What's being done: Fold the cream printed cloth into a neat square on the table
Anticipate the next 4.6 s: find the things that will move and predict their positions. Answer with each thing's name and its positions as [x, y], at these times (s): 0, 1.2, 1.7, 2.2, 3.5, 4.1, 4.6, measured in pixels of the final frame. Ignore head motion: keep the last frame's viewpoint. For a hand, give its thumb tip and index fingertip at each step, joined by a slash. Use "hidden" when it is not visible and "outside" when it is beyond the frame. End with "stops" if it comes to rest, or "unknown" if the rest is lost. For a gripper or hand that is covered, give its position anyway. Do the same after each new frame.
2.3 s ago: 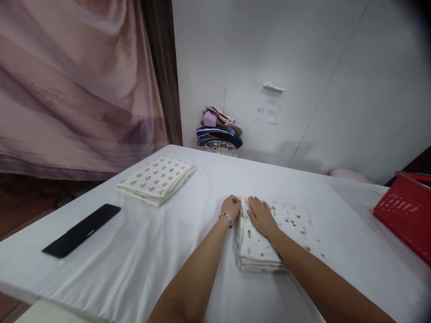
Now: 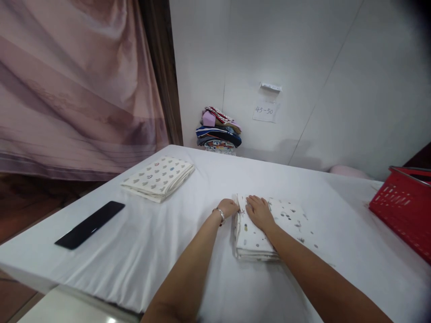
left hand: [238, 209]/[237, 211] [241, 210]/[239, 213] [239, 207]/[239, 210] [241, 202]/[241, 205] [237, 197]/[238, 200] [241, 199]/[239, 204] [237, 197]/[236, 204]

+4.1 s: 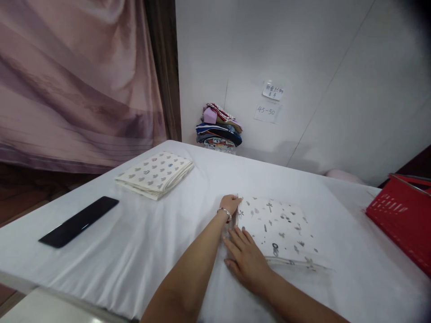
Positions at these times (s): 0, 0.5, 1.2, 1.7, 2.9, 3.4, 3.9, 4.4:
left hand: [242, 199]/[239, 205] [237, 197]/[236, 204] [242, 207]/[238, 209] [240, 207]/[237, 211] [263, 255]/[265, 247] [264, 250]/[265, 247] stops
right hand: [229, 261]/[222, 238] [234, 261]/[226, 239] [321, 249]/[318, 234] [325, 251]/[321, 240] [317, 266]/[310, 251] [317, 264]/[309, 250] [319, 262]/[309, 253] [318, 261]/[310, 254]

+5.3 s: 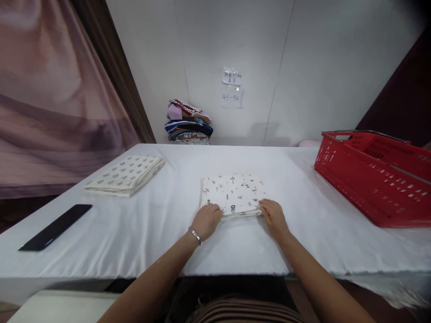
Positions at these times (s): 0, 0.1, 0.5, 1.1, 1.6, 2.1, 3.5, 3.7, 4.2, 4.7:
left hand: [221, 214]/[222, 216] [221, 215]/[222, 216] [219, 214]/[221, 215] [218, 220]/[223, 215] [206, 223]/[218, 215] [206, 222]/[218, 215] [228, 213]/[236, 198] [228, 212]/[239, 200] [226, 210]/[235, 200] [226, 207]/[234, 196]
right hand: [263, 208]/[258, 206] [264, 209]/[259, 207] [265, 211]/[258, 208] [263, 216]/[256, 207] [271, 216]/[260, 206] [270, 211]/[257, 204] [274, 197]/[259, 190] [271, 201]/[260, 194] [267, 214]/[257, 201] [265, 203]/[254, 193]

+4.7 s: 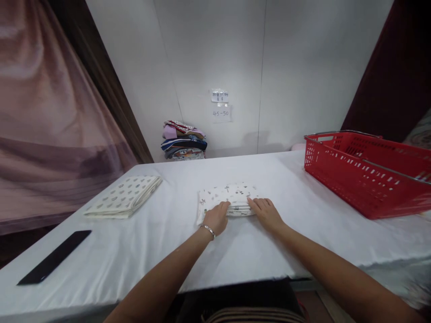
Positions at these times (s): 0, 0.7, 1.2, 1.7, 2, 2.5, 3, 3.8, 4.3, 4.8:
cream cloth with small mixed prints: [228, 199] [227, 199] [242, 191] [250, 221] [245, 219] [246, 221] [244, 218] [240, 215] [245, 216] [245, 216]
left hand: [222, 218]/[230, 206] [211, 220]/[220, 206] [209, 195]/[211, 179] [218, 207]/[219, 202] [213, 207]/[215, 203] [211, 205]/[212, 201] [211, 204]/[214, 202] [204, 201]/[204, 205] [210, 206]/[207, 208] [208, 205]/[206, 209]
right hand: [259, 209]/[248, 200] [262, 198]/[252, 195] [272, 169]/[265, 156] [259, 176]/[256, 167] [249, 178]/[249, 172] [247, 183]/[247, 179] [234, 192]/[233, 184] unknown

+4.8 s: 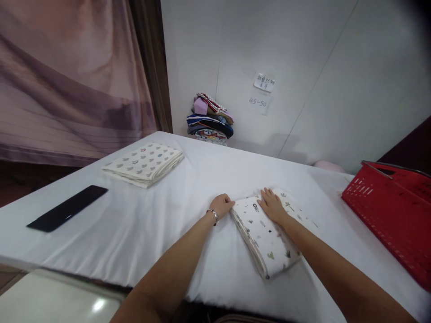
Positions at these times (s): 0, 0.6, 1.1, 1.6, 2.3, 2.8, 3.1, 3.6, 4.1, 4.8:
left hand: [233, 203]/[230, 206] [232, 199]/[230, 204] [231, 215]/[230, 213] [238, 219]/[240, 220] [237, 220]/[240, 222] [235, 218]/[235, 215] [236, 219]/[236, 217] [237, 217]/[238, 217] [239, 216]/[238, 218] [238, 214]/[238, 216]
right hand: [258, 202]/[259, 192] [243, 219]/[242, 204] [245, 217]/[242, 207] [245, 225]/[239, 215] [241, 230]/[238, 217] [249, 221]/[241, 212] [248, 222]/[239, 213] [243, 224]/[239, 214] [250, 220]/[243, 209] [250, 220]/[243, 209]

